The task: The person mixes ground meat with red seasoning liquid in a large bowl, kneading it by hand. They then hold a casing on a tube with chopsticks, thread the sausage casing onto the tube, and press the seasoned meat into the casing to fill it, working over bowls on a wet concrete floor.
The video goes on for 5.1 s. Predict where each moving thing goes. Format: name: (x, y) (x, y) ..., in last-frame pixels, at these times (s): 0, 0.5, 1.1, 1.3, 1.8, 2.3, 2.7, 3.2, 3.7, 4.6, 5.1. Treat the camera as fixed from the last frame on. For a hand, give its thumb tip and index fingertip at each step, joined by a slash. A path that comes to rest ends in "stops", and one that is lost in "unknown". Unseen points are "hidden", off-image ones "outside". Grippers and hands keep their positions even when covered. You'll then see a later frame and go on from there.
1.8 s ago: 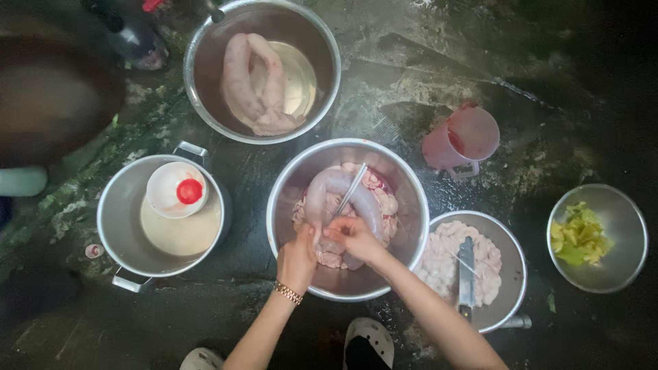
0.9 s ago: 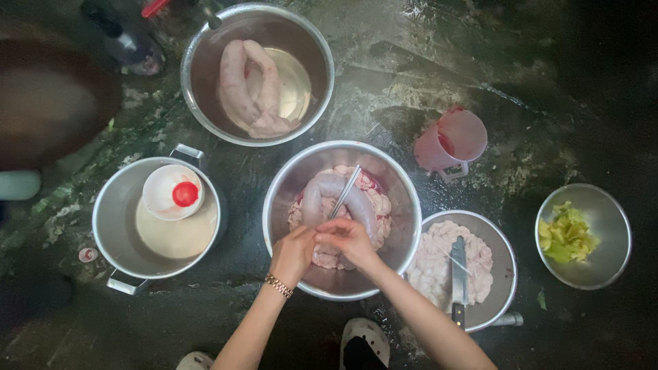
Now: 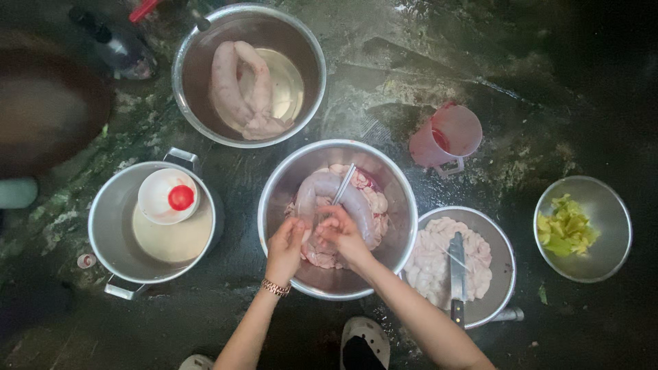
left hand: (301, 224)/(306, 227) (311, 236)/(313, 233) (312, 231)/(316, 236) (310, 230)/(315, 237) (313, 232)/(322, 229) (310, 227)/(314, 221) (304, 226)/(308, 224) (301, 227)/(302, 228) (313, 231)/(315, 232) (314, 231)/(313, 226) (315, 230)/(312, 227)
right hand: (318, 231)/(318, 214) (319, 225)/(315, 223) (327, 224)/(323, 223) (325, 235)/(323, 230) (323, 223)/(326, 218) (322, 227)/(324, 223) (322, 231)/(322, 230) (343, 216)/(342, 218) (335, 226)/(332, 210) (314, 202)/(313, 202) (320, 235)/(320, 222)

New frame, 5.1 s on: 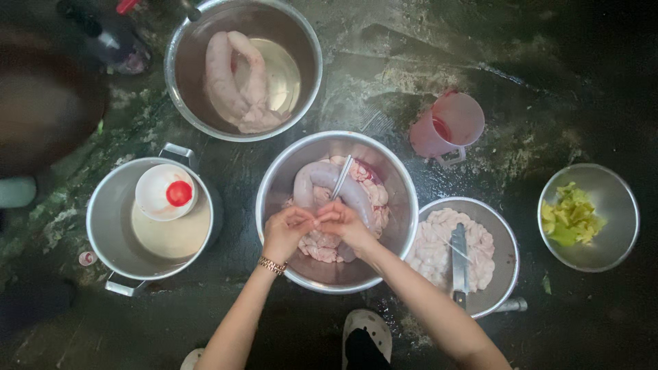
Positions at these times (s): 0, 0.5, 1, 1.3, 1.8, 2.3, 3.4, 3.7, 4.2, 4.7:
left hand: (316, 223)/(312, 219) (316, 214)/(310, 213) (315, 219)/(317, 216) (314, 217)/(317, 222) (315, 216)/(317, 220) (315, 217)/(315, 220) (312, 235)/(310, 229) (322, 225)/(325, 227) (326, 229)/(328, 221) (327, 229)/(327, 218)
right hand: (321, 227)/(320, 215) (319, 223)/(326, 209) (324, 219)/(333, 209) (324, 222)/(328, 209) (325, 220)/(330, 208) (331, 215)/(328, 210) (330, 216)/(327, 217) (331, 215)/(328, 214) (336, 222)/(334, 221) (336, 228)/(334, 227)

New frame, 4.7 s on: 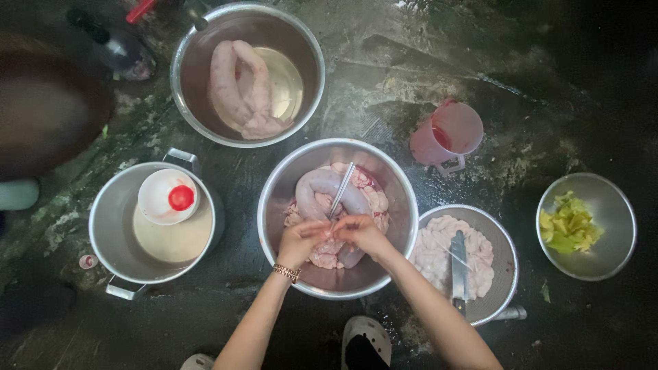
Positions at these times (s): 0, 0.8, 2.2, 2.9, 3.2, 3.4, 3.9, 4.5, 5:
stuffed purplish-grey sausage casing: (326, 180) (324, 179) (325, 178) (324, 175) (324, 176) (324, 177) (323, 176) (317, 187) (315, 197)
left hand: (327, 235)/(327, 224) (322, 234)/(324, 228) (321, 230)/(304, 226) (292, 227)/(291, 225) (309, 236)/(296, 235) (303, 228)/(300, 231) (302, 233)/(300, 238) (260, 216)/(272, 225) (232, 176)/(256, 201)
right hand: (336, 234)/(334, 233) (336, 226)/(333, 224) (334, 234)/(337, 235) (336, 261)/(331, 261) (336, 256)/(336, 251) (342, 258)/(345, 255) (339, 249)/(340, 247) (344, 235)/(345, 232) (360, 201)/(357, 189)

